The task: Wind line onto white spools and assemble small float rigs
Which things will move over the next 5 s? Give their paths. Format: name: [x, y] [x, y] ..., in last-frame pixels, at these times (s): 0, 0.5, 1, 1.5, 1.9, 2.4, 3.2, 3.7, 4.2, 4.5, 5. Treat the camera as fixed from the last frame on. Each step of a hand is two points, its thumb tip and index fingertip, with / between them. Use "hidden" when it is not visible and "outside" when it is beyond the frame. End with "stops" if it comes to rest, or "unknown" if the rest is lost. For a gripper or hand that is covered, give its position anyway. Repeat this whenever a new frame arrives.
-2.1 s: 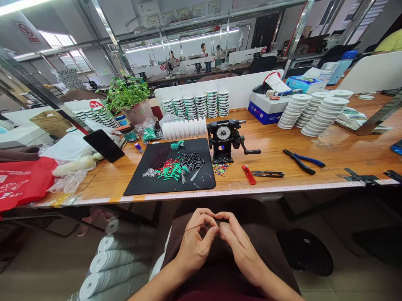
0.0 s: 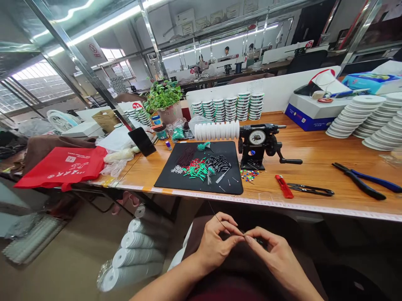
thin line rig with green and black float fittings: [245, 236] [249, 238] [247, 239] [245, 240] [246, 241] [247, 242] [257, 249] [277, 254] [283, 275] stops
small silver metal swivel: hidden hidden hidden hidden hidden [169, 177] [228, 216] [237, 220] stops
left hand: [244, 237]/[243, 237] [174, 174]/[176, 175] [172, 174]/[177, 172] [168, 176]/[180, 170] [165, 175]/[170, 175] [167, 177]/[167, 178] [229, 219]/[228, 223] [241, 220]/[239, 220] [242, 219]/[236, 213] stops
right hand: [245, 236]/[243, 241] [249, 235]/[249, 247] [246, 237]/[248, 249] [245, 237]/[246, 250] [245, 238]/[247, 251] [247, 238]/[248, 252] [253, 237]/[255, 250] [282, 238]/[280, 245] [284, 251]/[281, 255] [283, 251]/[281, 256] [282, 251]/[279, 252]

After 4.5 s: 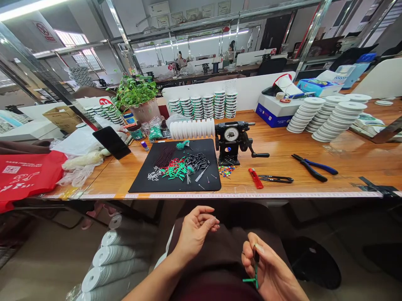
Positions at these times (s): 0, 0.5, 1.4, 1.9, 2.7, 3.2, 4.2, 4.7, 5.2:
thin line rig with green and black float fittings: [256, 268] [255, 267] [229, 236] [233, 233] [229, 240] [224, 231] [235, 203] [246, 190] [246, 186]
small silver metal swivel: [218, 221] [218, 221] [227, 239] [227, 238] hidden hidden hidden hidden hidden
left hand: [219, 217]/[214, 211] [220, 219]/[214, 212] [229, 240]/[225, 240] [234, 241]/[228, 248] [236, 247]/[226, 249] [226, 236]/[216, 237] [235, 207]/[227, 208] [247, 188]/[235, 190] [246, 187]/[234, 191]
right hand: [255, 244]/[255, 248] [255, 244]/[253, 245] [231, 238]/[232, 246] [235, 247]/[224, 250] [236, 245]/[222, 248] [220, 183]/[219, 183] [247, 197]/[237, 190] [242, 201]/[239, 205] [239, 202]/[237, 208]

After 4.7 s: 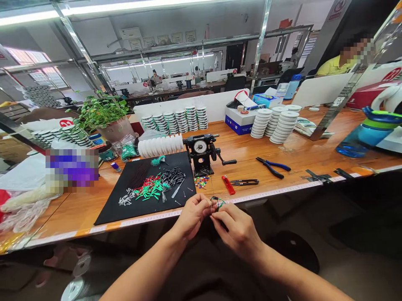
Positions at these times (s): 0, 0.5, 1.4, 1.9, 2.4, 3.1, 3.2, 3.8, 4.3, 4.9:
thin line rig with green and black float fittings: [217, 203] [217, 200] [206, 201] [204, 200] [206, 201] [207, 200] [207, 200] [210, 199] [209, 199] [208, 195]
left hand: [216, 202]/[208, 205] [216, 201]/[207, 206] [204, 203]/[201, 204] [203, 200]/[199, 202] [202, 197]/[205, 200] [207, 198]/[200, 201] [208, 197]/[200, 201] [204, 198]/[210, 202] [210, 197]/[203, 201] [204, 198]/[208, 202]
right hand: [215, 216]/[213, 221] [213, 217]/[212, 224] [210, 202]/[207, 201] [209, 200]/[206, 196] [207, 191]/[203, 193] [207, 203]/[207, 208] [203, 207]/[203, 207] [209, 188]/[205, 191] [209, 201]/[209, 205] [211, 198]/[205, 200]

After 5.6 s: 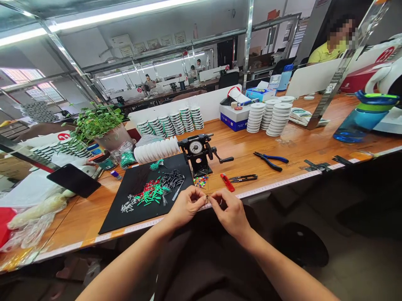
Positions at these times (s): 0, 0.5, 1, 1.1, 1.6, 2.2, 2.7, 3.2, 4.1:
thin line rig with green and black float fittings: [208, 200] [208, 199] [211, 199] [211, 198] [209, 198] [211, 200] [208, 199] [209, 210] [211, 208]
left hand: [209, 197]/[204, 200] [207, 198]/[206, 201] [206, 196]/[209, 198] [207, 195]/[206, 198] [208, 198]/[206, 201] [205, 197]/[207, 199] [207, 199]/[204, 201] [210, 212]/[210, 211] [210, 210]/[209, 211]
right hand: [211, 197]/[211, 201] [211, 204]/[207, 206] [204, 183]/[204, 187] [207, 184]/[207, 186] [211, 202]/[207, 204] [204, 185]/[203, 188] [209, 203]/[207, 206] [212, 223]/[208, 219] [208, 209]/[211, 205]

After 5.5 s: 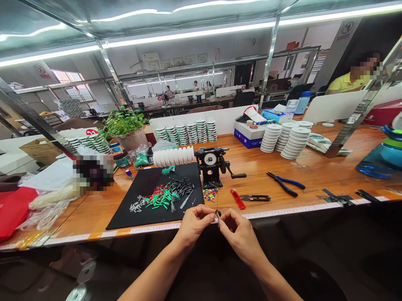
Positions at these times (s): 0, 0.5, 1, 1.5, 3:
right hand: [219, 219]/[221, 226] [218, 217]/[220, 224] [217, 216]/[218, 223] [216, 213]/[216, 220] [216, 212]/[215, 221]

